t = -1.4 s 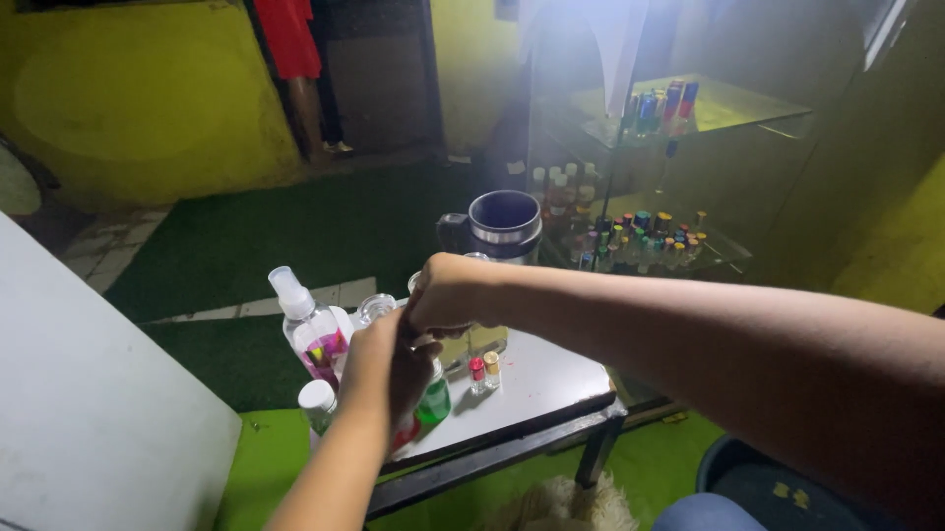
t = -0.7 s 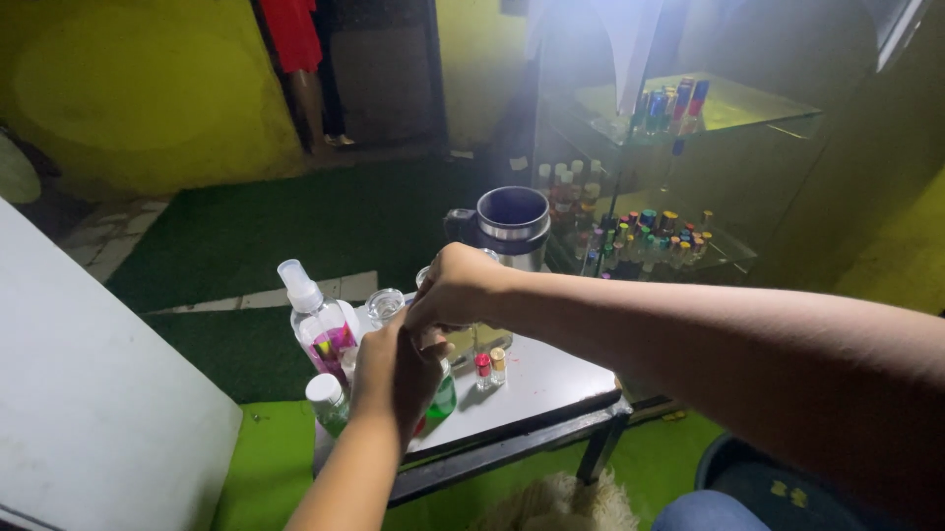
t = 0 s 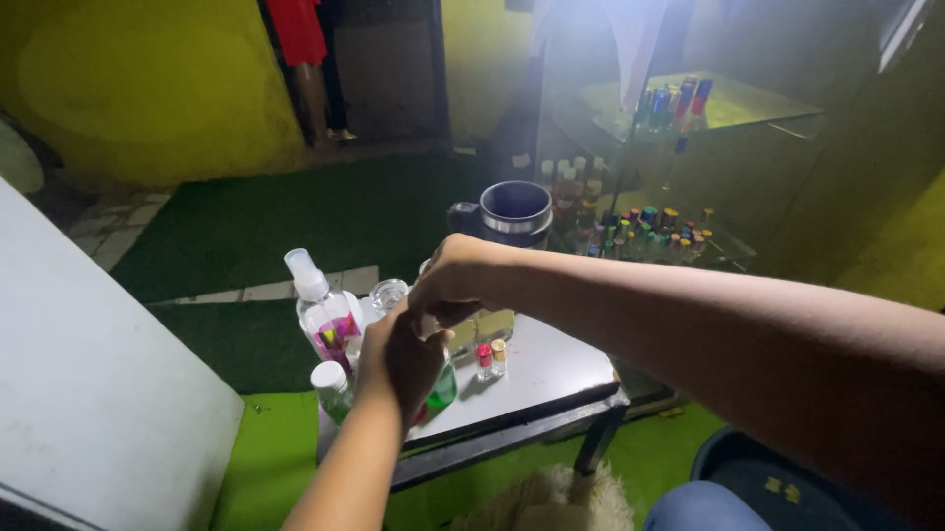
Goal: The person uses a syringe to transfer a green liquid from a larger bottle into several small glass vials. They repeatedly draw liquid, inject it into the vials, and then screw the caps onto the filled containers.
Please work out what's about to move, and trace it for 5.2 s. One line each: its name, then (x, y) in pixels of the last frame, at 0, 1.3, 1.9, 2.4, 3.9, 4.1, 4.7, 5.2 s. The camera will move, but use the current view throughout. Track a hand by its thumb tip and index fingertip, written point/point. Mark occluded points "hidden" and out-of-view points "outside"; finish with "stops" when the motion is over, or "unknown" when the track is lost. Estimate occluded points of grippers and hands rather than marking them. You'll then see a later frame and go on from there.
left hand: (449, 338)/(440, 326) (438, 320)/(444, 304) (436, 319)/(460, 324) (445, 327)/(456, 315) (437, 325)/(429, 297) (442, 326)/(437, 302) (438, 315)/(429, 301) (443, 310)/(428, 300)
right hand: (410, 315)/(416, 298) (412, 296)/(413, 296) (410, 311)/(410, 291) (413, 275)/(422, 279) (405, 321)/(415, 313) (402, 324)/(416, 314) (398, 313)/(411, 306) (398, 306)/(407, 297)

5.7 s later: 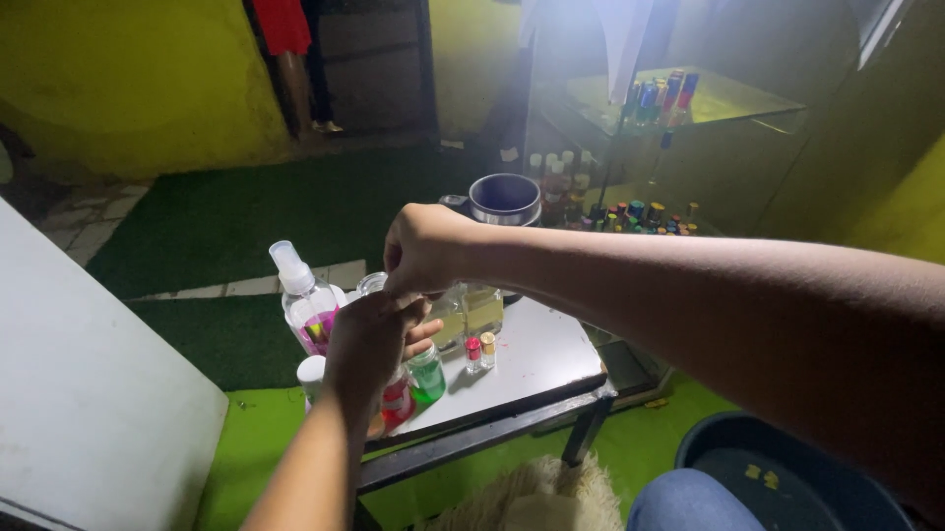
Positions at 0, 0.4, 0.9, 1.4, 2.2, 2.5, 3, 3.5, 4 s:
plastic syringe with needle: hidden hidden (404, 299) (404, 295) (404, 223) (546, 286) (600, 406) (567, 398) (566, 405)
left hand: (429, 294)/(413, 290) (430, 298)/(415, 292) (432, 296)/(416, 287) (431, 295)/(415, 284) (438, 224)/(419, 194) (526, 310)/(535, 201) (574, 451)/(637, 375) (463, 364)/(470, 373) (481, 365)/(459, 361)
right hand: (384, 292)/(391, 282) (381, 291)/(392, 276) (381, 290)/(390, 276) (382, 280)/(389, 271) (421, 139)/(410, 206) (606, 238)/(498, 282) (603, 381)/(560, 360) (530, 405)/(527, 401) (528, 408)/(524, 397)

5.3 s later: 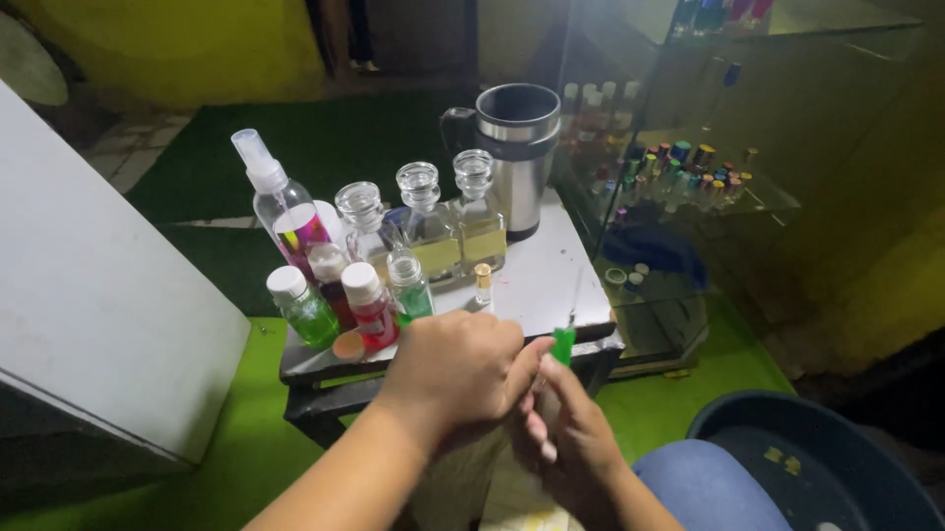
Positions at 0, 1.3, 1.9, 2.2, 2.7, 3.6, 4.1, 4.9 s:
plastic syringe with needle: (555, 376) (564, 381) (578, 380) (570, 360) (599, 377) (538, 242) (510, 231) (590, 255)
small clear glass vial: hidden (525, 361) (535, 356) (523, 338) (480, 332) (484, 322) stops
red vial cap: hidden (499, 333) (471, 360) (468, 357) (464, 353) (470, 348) (472, 348) hidden
left hand: (545, 345)/(498, 364) (520, 335)/(522, 297) (449, 308)/(470, 326) (538, 337)/(539, 321) (495, 335)/(492, 320) (496, 323)/(491, 307) (498, 325)/(489, 303) (494, 330)/(503, 316)
right hand: (545, 354)/(527, 406) (514, 373)/(516, 352) (524, 369)/(533, 350) (521, 351)/(523, 343) (589, 385)/(599, 372) (581, 173)/(522, 236) (517, 161)/(486, 232) (640, 191)/(597, 232)

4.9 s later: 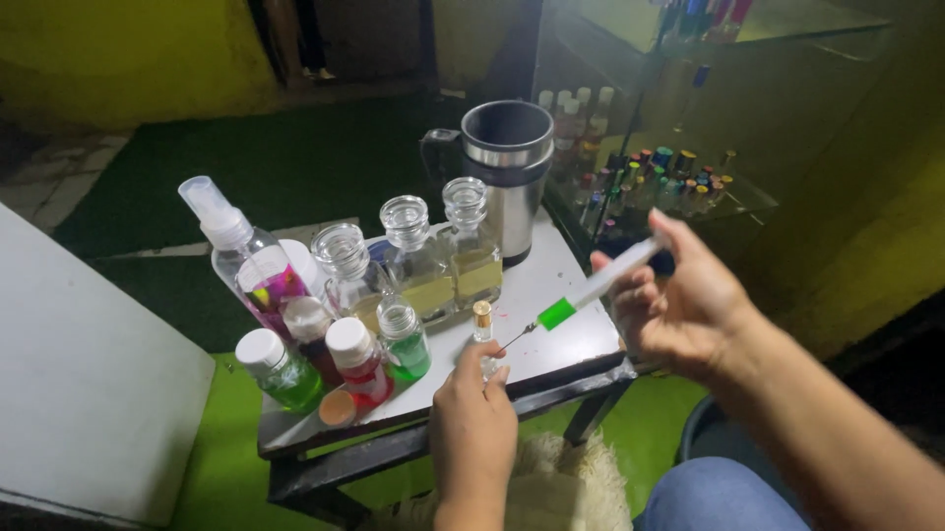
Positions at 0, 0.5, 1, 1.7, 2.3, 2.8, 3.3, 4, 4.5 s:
plastic syringe with needle: (594, 286) (560, 286) (549, 255) (605, 308) (556, 256) (538, 264) (477, 293) stops
small clear glass vial: (490, 369) (499, 365) (486, 365) (488, 365) (486, 364) (476, 356) stops
left hand: (496, 377)/(504, 359) (503, 377)/(515, 351) (490, 380)/(504, 355) (500, 370)/(503, 355) (488, 381)/(500, 353) (484, 358)/(489, 334) (487, 357)/(484, 335) stops
right hand: (643, 214)/(599, 260) (571, 192)/(534, 285) (576, 166)/(533, 237) (672, 252)/(618, 283) (585, 169)/(539, 234) (566, 176)/(524, 248) (466, 208)/(458, 269) (455, 214)/(451, 270) (454, 212)/(449, 266)

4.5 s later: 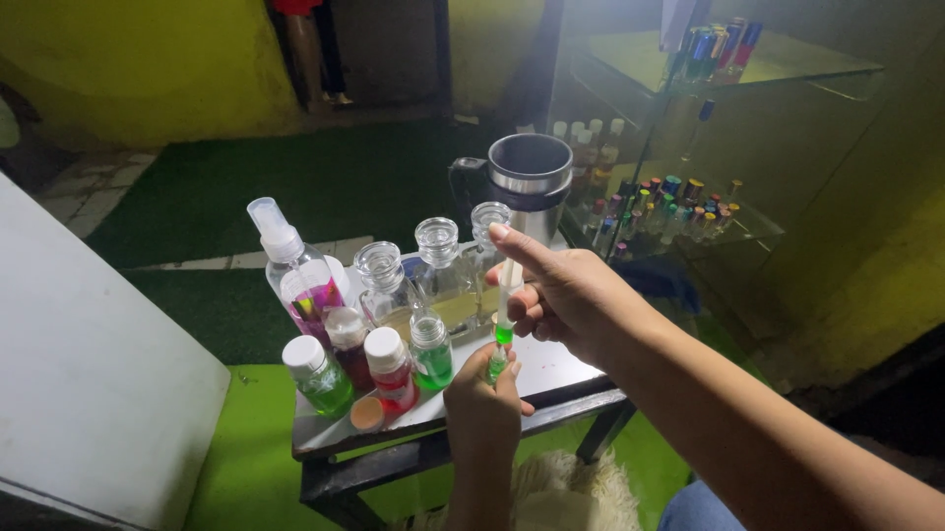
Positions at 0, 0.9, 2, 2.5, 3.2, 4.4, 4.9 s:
plastic syringe with needle: (506, 301) (502, 298) (505, 288) (583, 293) (610, 315) (584, 338) (584, 338)
small clear glass vial: (498, 366) (496, 366) (494, 365) (493, 367) (491, 371) (465, 300) (409, 261)
left hand: (513, 366)/(505, 343) (512, 366)/(505, 341) (510, 365)/(505, 341) (509, 367)/(503, 347) (510, 369)/(509, 352) (503, 305)/(500, 280) (448, 290)/(463, 260)
right hand: (494, 230)/(485, 279) (494, 229)/(483, 273) (491, 227)/(480, 270) (627, 265)/(570, 296) (648, 331)/(615, 321) (499, 414)/(509, 390) (456, 383)/(464, 387)

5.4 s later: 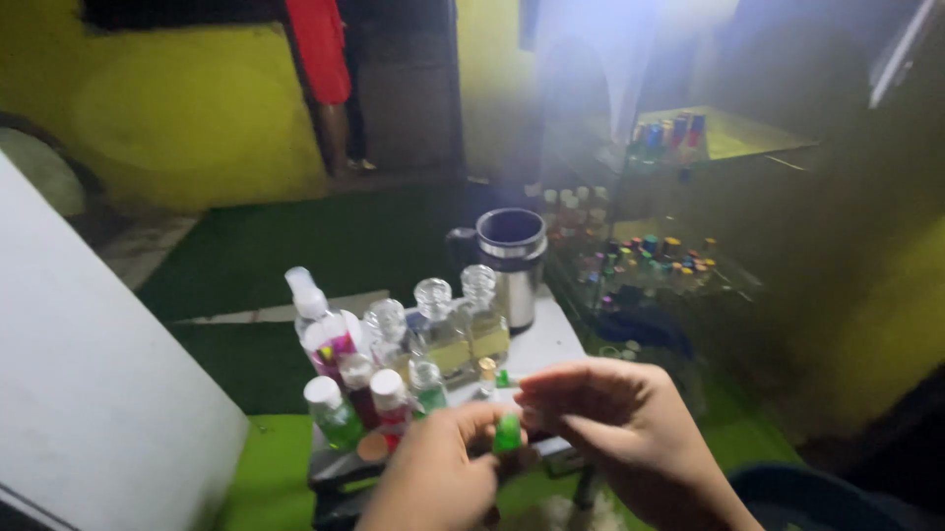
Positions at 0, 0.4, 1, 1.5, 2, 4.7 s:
small clear glass vial: (506, 435) (515, 414) (509, 403) (494, 375) (504, 378) (534, 379)
small clear vial plug: hidden hidden hidden (496, 343) (503, 355) (523, 367)
left hand: (527, 456)/(539, 441) (507, 449)/(556, 424) (477, 447)/(548, 385) (526, 388)/(524, 371) (533, 387)/(523, 373) (534, 478)/(533, 470)
right hand: (533, 422)/(523, 391) (514, 398)/(510, 393) (509, 392)/(505, 377) (541, 382)/(554, 317) (510, 424)/(521, 394) (535, 397)/(537, 375)

